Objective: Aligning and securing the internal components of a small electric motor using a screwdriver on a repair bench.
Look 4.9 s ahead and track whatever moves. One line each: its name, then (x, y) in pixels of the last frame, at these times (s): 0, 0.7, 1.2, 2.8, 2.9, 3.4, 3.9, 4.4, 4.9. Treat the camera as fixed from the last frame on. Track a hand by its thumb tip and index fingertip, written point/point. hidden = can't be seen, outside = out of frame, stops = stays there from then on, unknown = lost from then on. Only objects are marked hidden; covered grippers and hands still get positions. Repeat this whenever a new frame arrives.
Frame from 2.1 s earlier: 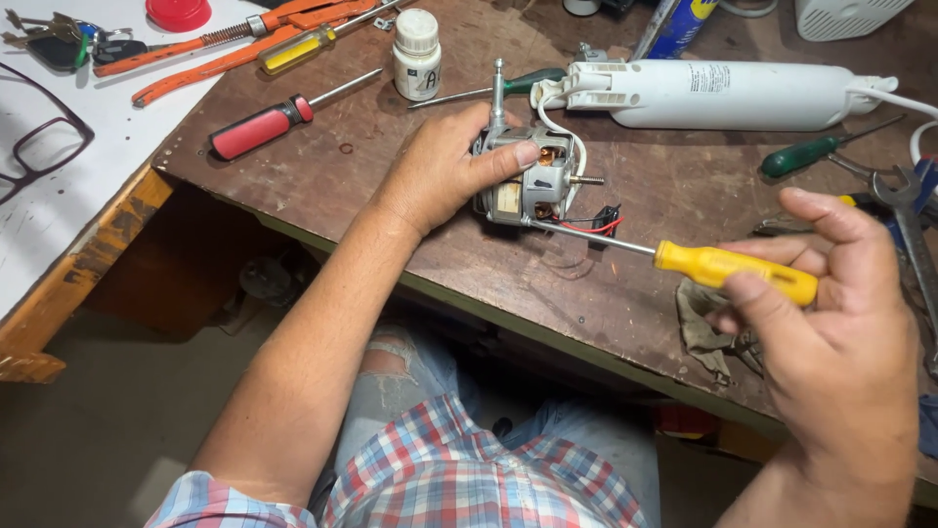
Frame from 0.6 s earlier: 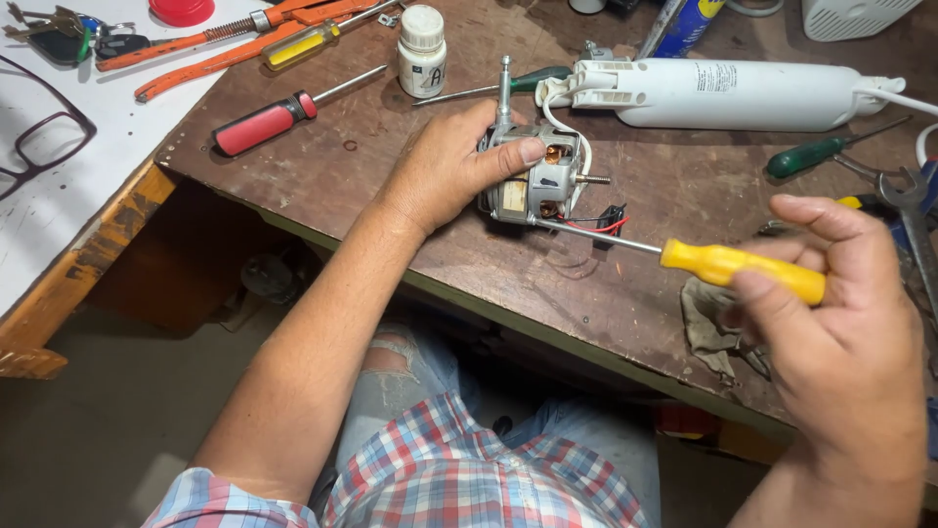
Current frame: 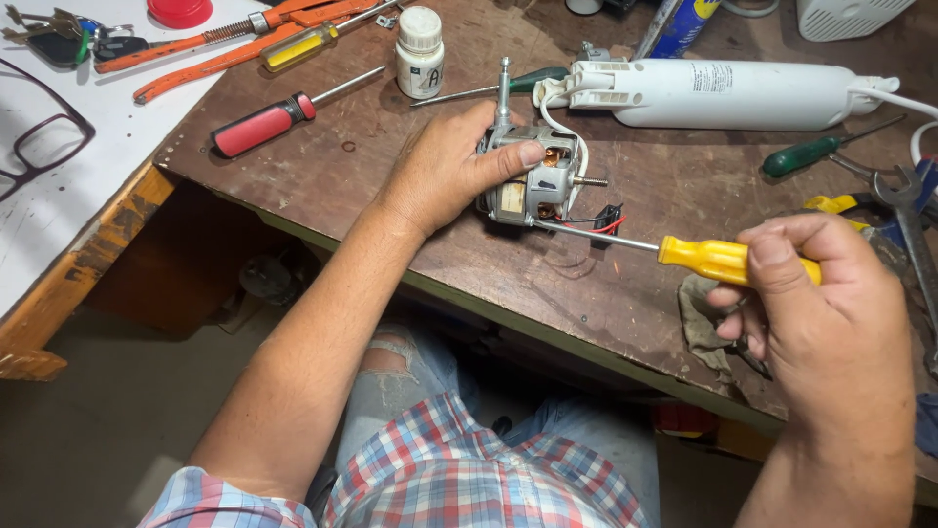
yellow-handled screwdriver: (679, 252) (615, 266) (607, 272) (716, 231) (721, 236) (742, 245) (721, 237) stops
small metal electric motor: (529, 177) (531, 181) (534, 186) (546, 207) stops
left hand: (535, 147)/(518, 138) (540, 153)/(512, 138) (546, 160)/(495, 147) (446, 79)/(443, 36) outside outside outside (517, 170)/(514, 172) (538, 257)/(522, 226)
right hand: (761, 229)/(748, 241) (659, 312)/(634, 272) (662, 333)/(629, 280) (711, 249)/(719, 210) (719, 249)/(723, 211) (752, 236)/(768, 211) (732, 240)/(755, 204) (653, 275)/(670, 225) (604, 265)/(603, 265)

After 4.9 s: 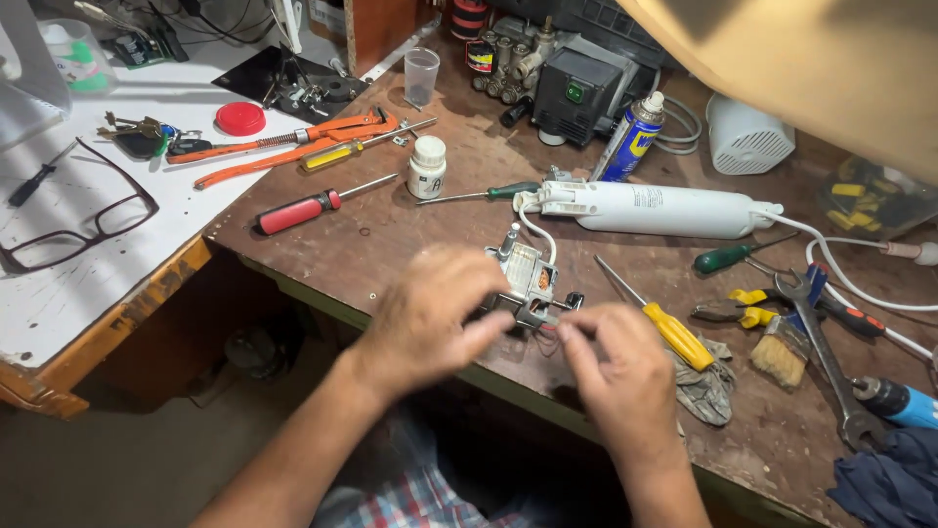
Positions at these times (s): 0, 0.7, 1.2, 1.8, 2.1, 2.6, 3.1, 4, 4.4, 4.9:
yellow-handled screwdriver: (655, 315) (655, 315) (655, 315) (674, 312) (636, 353) (630, 358) (630, 361) (633, 357) stops
long metal screw: (551, 302) (521, 300) (518, 300) hidden hidden hidden hidden hidden hidden hidden
left hand: (513, 317)/(502, 293) (504, 304)/(496, 266) (504, 306)/(497, 265) (542, 308)/(540, 289) (535, 309)/(543, 294) (536, 310)/(542, 296) (536, 309)/(540, 296) (537, 312)/(539, 295) (536, 312)/(540, 296) (546, 311)/(541, 294)
right hand: (563, 326)/(562, 327) (538, 309)/(544, 307) (553, 314)/(553, 296) (680, 331)/(694, 311) (654, 378)/(669, 346) (649, 380)/(660, 352) (649, 383)/(659, 355) (698, 367)/(721, 335) (711, 360)/(698, 339) (679, 392)/(723, 337)

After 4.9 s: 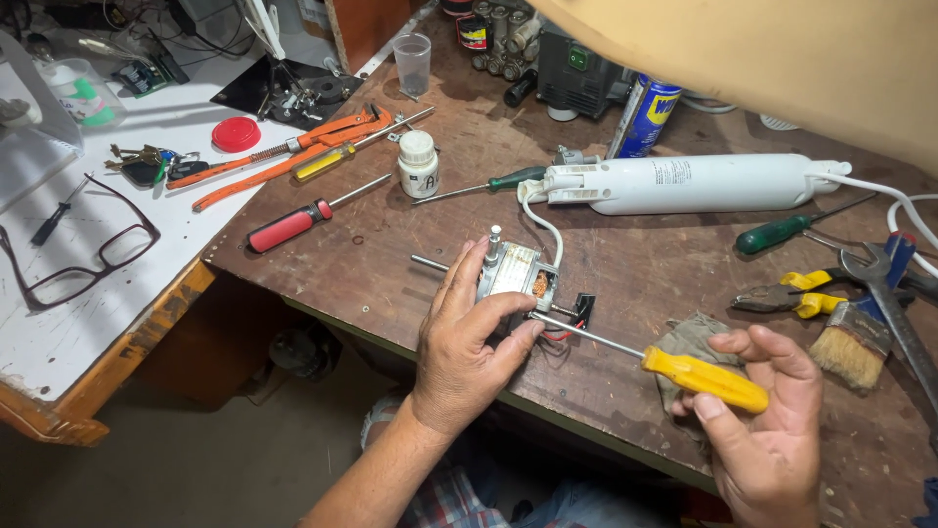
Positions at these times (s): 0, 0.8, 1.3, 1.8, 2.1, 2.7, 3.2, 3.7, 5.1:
left hand: (537, 320)/(530, 302) (540, 317)/(528, 302) (550, 329)/(524, 305) stops
right hand: (703, 405)/(757, 340) (706, 389)/(746, 338) (724, 379)/(734, 342) (725, 378)/(720, 355) (716, 379)/(749, 349) (717, 384)/(752, 336) (707, 392)/(748, 345) (732, 373)/(729, 340) (693, 406)/(745, 349)

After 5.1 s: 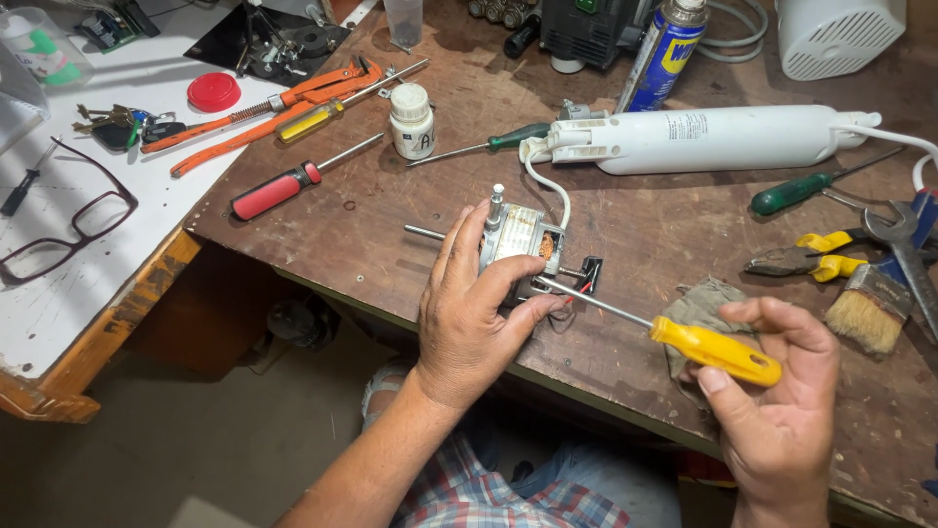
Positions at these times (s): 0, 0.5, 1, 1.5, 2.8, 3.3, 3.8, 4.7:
left hand: (564, 300)/(536, 263) (562, 297)/(534, 263) (563, 299)/(535, 263) (561, 300)/(505, 226) (562, 298)/(503, 221) (560, 297)/(506, 222) stops
right hand: (708, 375)/(766, 315) (717, 361)/(767, 307) (736, 339)/(758, 300) (752, 331)/(792, 288) (750, 338)/(751, 292) (720, 361)/(773, 283) (747, 324)/(766, 286) (756, 339)/(768, 283)

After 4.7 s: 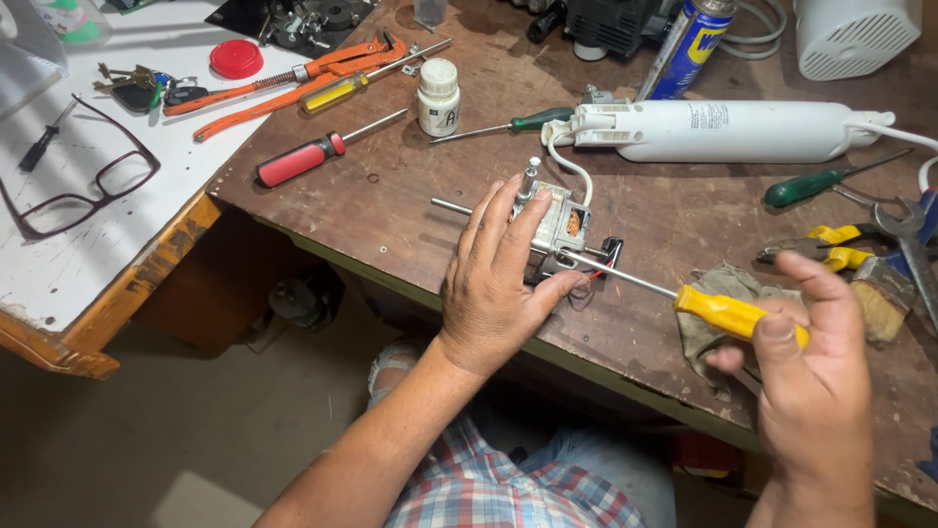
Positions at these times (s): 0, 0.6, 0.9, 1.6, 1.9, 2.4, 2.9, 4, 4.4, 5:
left hand: (584, 276)/(542, 197) (582, 276)/(542, 198) (582, 273)/(542, 198) (583, 276)/(545, 200) (580, 275)/(543, 199) (583, 275)/(546, 201) (584, 275)/(545, 200) (579, 276)/(548, 209) (591, 281)/(529, 189) (579, 150)/(547, 197)
right hand: (776, 313)/(785, 264) (756, 310)/(790, 268) (742, 343)/(798, 263) (760, 313)/(779, 268) (779, 294)/(775, 275) (745, 334)/(797, 264) (740, 331)/(788, 270) (742, 321)/(749, 297) (719, 344)/(712, 304) (693, 334)/(657, 303)

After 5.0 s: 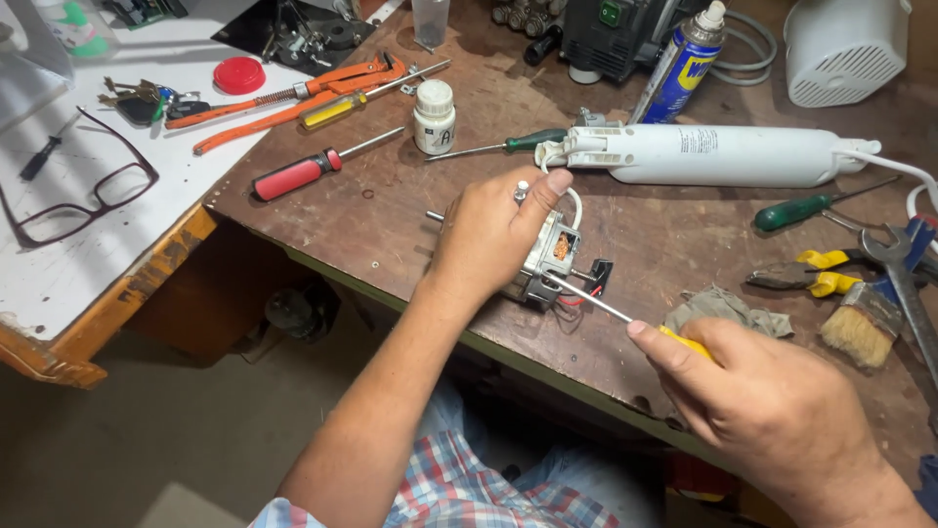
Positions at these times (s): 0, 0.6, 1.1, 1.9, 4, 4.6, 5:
yellow-handled screwdriver: (667, 334) (660, 337) (634, 380) (640, 354) (711, 347) stops
small metal electric motor: (542, 255) (547, 259) (528, 259) (517, 304) (522, 303) (522, 303) (514, 301)
long metal screw: hidden hidden hidden hidden hidden (612, 257) (567, 268)
left hand: (560, 175)/(531, 219) (555, 176)/(535, 211) (530, 199)/(545, 190) (516, 364)/(511, 301) (443, 18)/(444, 16) (608, 258)/(597, 253) (521, 234)/(524, 227)
right hand: (672, 359)/(636, 327) (670, 329)/(634, 330) (644, 390)/(622, 364) (638, 375)/(637, 334) unknown

